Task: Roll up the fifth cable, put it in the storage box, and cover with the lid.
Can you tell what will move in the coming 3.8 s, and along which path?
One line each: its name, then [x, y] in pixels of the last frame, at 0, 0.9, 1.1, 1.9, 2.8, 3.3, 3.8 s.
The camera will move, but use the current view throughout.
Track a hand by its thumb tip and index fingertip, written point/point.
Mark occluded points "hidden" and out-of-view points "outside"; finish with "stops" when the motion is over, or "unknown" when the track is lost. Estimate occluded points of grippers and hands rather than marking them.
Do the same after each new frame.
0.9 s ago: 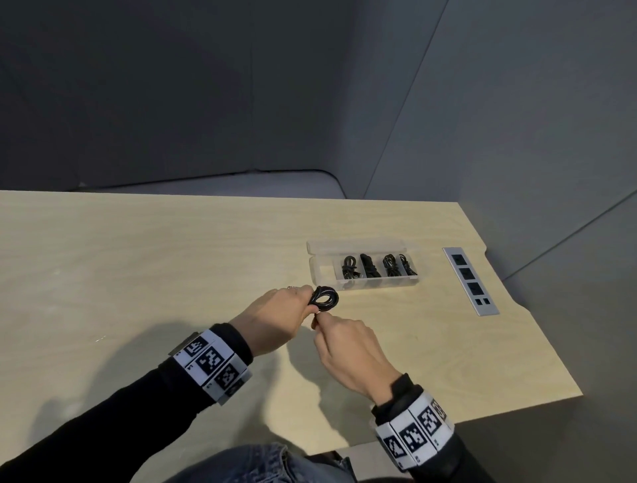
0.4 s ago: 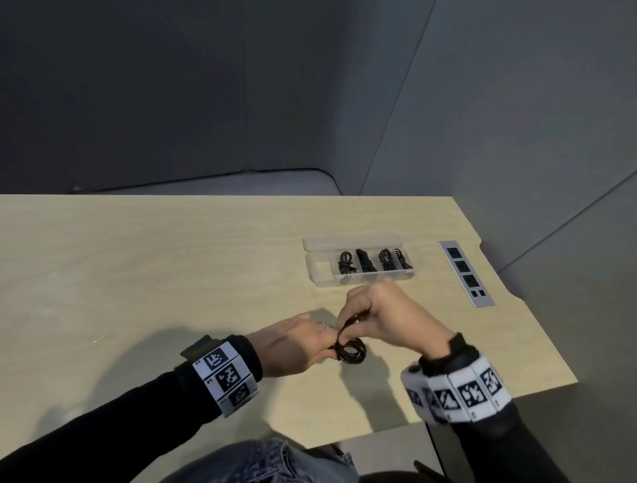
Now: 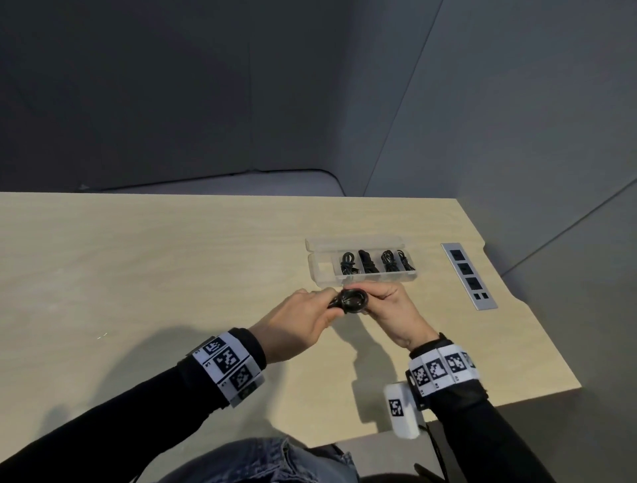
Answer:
coiled black cable: [349, 301] [325, 276] [341, 256] [324, 267] [325, 275] [291, 290] [272, 316]
clear plastic storage box with hinged lid: [361, 263] [361, 263] [361, 263] [361, 263] [361, 263] [340, 289] [327, 317]
left hand: [342, 311]/[330, 315] [313, 302]/[312, 288] [295, 312]/[300, 293] [252, 326]/[249, 310] [271, 322]/[273, 320] [265, 320]/[265, 318] [254, 295]/[259, 295]
right hand: [347, 292]/[343, 288] [318, 280]/[328, 285] [338, 252]/[342, 255] [329, 264]/[330, 264] [360, 225]/[365, 233] [385, 266]/[398, 272] [381, 297]/[396, 286]

